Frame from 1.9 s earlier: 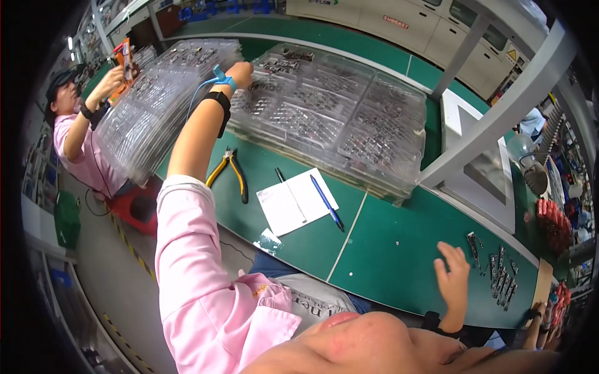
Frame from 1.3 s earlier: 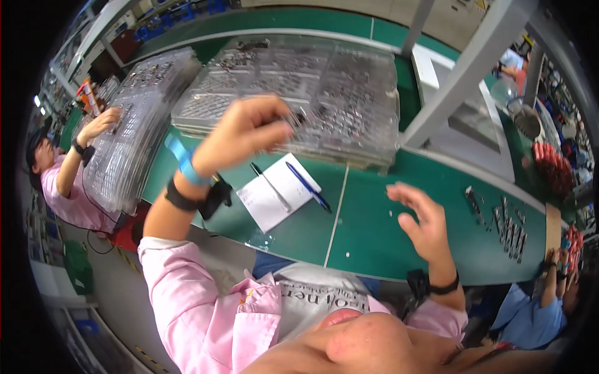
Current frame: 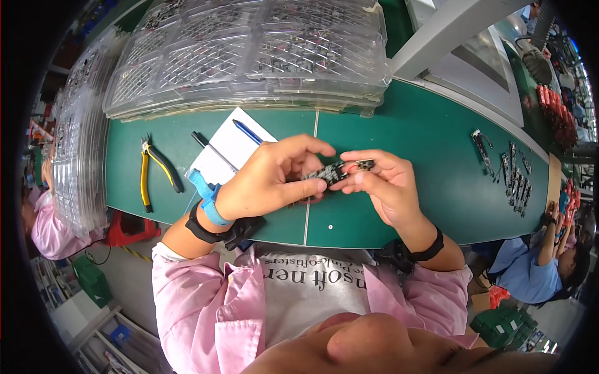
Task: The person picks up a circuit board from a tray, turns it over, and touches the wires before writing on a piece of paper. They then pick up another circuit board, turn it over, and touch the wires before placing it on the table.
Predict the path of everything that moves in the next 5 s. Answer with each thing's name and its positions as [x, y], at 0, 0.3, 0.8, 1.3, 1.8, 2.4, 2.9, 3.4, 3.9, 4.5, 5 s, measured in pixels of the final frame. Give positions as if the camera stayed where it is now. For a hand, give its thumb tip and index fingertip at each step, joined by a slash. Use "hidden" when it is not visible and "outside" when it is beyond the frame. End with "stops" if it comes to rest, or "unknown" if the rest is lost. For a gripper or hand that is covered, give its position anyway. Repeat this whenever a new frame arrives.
black circuit board with red wires: [330, 174] [349, 147] [347, 155] [348, 161] [346, 161] [344, 169] [348, 168] [347, 170] [345, 183] [326, 217] [446, 142]
left hand: [320, 187]/[333, 162] [309, 163]/[315, 123] [307, 175]/[311, 119] [304, 183]/[317, 134] [304, 178]/[312, 123] [302, 169]/[323, 155] [304, 175]/[329, 144] [299, 174]/[327, 142] [304, 183]/[329, 170] [302, 197]/[324, 197] [314, 161]/[321, 151]
right hand: [360, 176]/[346, 153] [399, 167]/[393, 137] [393, 173]/[390, 143] [387, 171]/[385, 148] [383, 175]/[388, 150] [381, 177]/[377, 181] [414, 155]/[382, 186] [414, 160]/[381, 190] [380, 171]/[364, 170] [378, 165]/[364, 170] [451, 156]/[445, 148]

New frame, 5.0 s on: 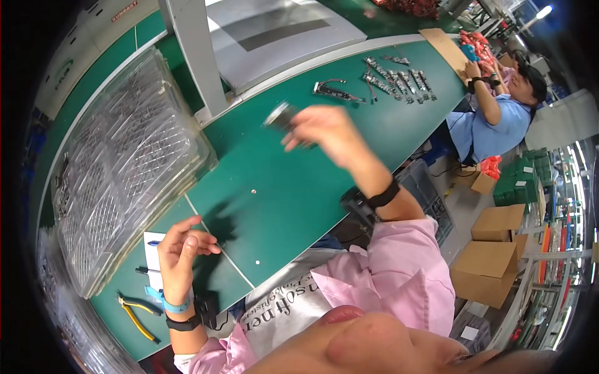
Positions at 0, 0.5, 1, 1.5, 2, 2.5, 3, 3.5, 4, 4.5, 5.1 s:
black circuit board with red wires: [288, 122] [436, 81] [429, 83] stops
black circuit board with red wires: hidden hidden hidden [63, 205] [66, 189] [52, 199] [212, 233] [208, 212] [217, 211] stops
left hand: [190, 234]/[199, 220] [196, 225]/[203, 218] [85, 234]/[88, 220] [48, 206]/[46, 206] [65, 210]/[63, 210] [49, 192]/[48, 186] [193, 252]/[191, 238] [187, 239]/[174, 210] [187, 245]/[168, 209] [188, 252]/[169, 215] [192, 255]/[169, 216]
right hand: [299, 128]/[291, 127] [441, 85]/[445, 80] [352, 70]/[345, 65] [248, 155]/[246, 164] [254, 149]/[249, 156] [251, 157]/[245, 162] [224, 223]/[204, 203] [233, 202]/[219, 186] [243, 196]/[228, 182] [244, 199]/[229, 184] [240, 203]/[224, 183]

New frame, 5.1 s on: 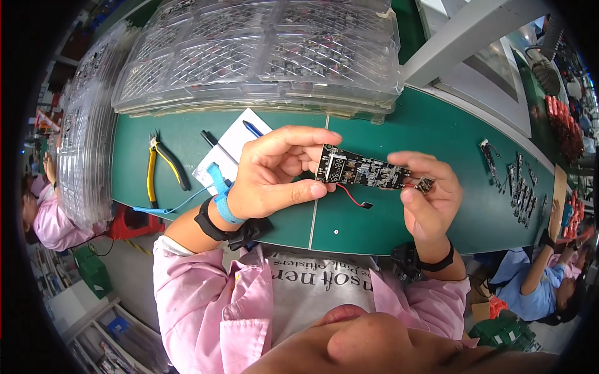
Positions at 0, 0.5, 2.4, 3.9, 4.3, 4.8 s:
black circuit board with red wires: [362, 171] [363, 172] [362, 176] [353, 195] [351, 196] [354, 206]
left hand: [323, 192]/[334, 134] [324, 195]/[337, 141] [332, 189]/[351, 145] [336, 205]/[360, 170] stops
right hand: [403, 188]/[411, 161] [396, 192]/[408, 162] [399, 181]/[395, 195] [363, 199]/[358, 189] [362, 198]/[357, 188] [382, 177]/[386, 167]

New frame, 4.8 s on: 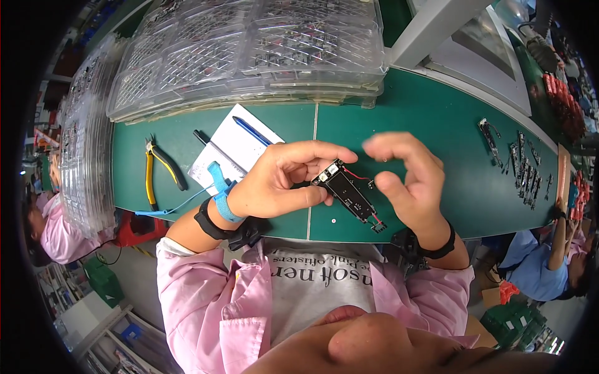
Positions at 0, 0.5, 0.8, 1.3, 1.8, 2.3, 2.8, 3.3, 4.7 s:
black circuit board with red wires: [347, 193] [337, 195] [332, 196] [326, 196] [329, 198] [329, 193] [344, 180] [351, 156] [543, 204]
left hand: [324, 194]/[348, 155] [314, 191]/[343, 159] [305, 190]/[335, 161] [299, 186]/[330, 158] [302, 187]/[332, 160] [304, 182]/[334, 155] [319, 173]/[342, 144] [331, 157]/[340, 119] [316, 144]/[327, 117]
right hand: [371, 160]/[374, 149] [401, 157]/[398, 147] [394, 143]/[394, 129] [389, 156]/[377, 152] [394, 160]/[385, 150] [394, 159]/[383, 146] [397, 141]/[387, 125] [368, 166]/[355, 150] [550, 199]/[555, 204]

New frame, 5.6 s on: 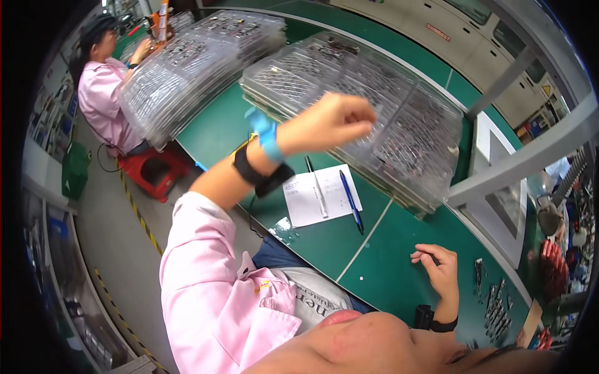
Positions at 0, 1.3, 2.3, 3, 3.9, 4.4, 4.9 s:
black circuit board with red wires: hidden [362, 55] [412, 236] stops
left hand: [369, 127]/[372, 121] [361, 52]/[364, 43] [395, 225]/[408, 217] [393, 227]/[407, 219] [391, 225]/[407, 210] [389, 232]/[407, 206] [389, 232]/[406, 208]
right hand: [424, 256]/[420, 248] [426, 246]/[421, 241] [429, 248]/[429, 233] [447, 249]/[432, 233] [444, 249]/[432, 239] [424, 254]/[428, 251] [424, 255]/[429, 251]

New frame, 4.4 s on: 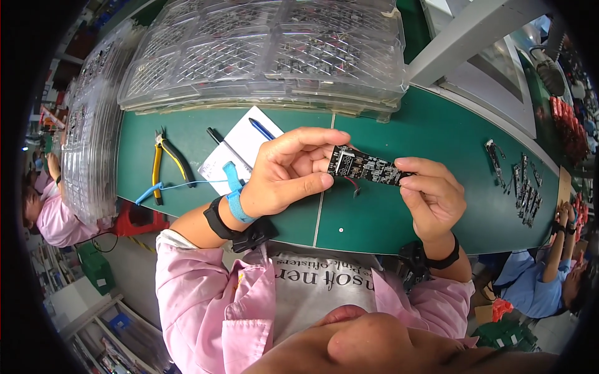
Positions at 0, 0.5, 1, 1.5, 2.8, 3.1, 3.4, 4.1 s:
black circuit board with red wires: [368, 167] [366, 169] [366, 171] [367, 173] [368, 167] [368, 171] [430, 141] hidden
left hand: [329, 182]/[340, 130] [328, 182]/[340, 133] [327, 185]/[340, 133] [328, 190]/[340, 134] [335, 173]/[343, 137] [349, 164]/[355, 134] [350, 128]/[357, 120] outside
right hand: [403, 184]/[406, 180] [403, 186]/[407, 180] [402, 188]/[407, 182] [402, 187]/[407, 181] [398, 192]/[400, 171] [383, 188]/[384, 160] [430, 163]/[434, 131] [527, 202]/[531, 200]

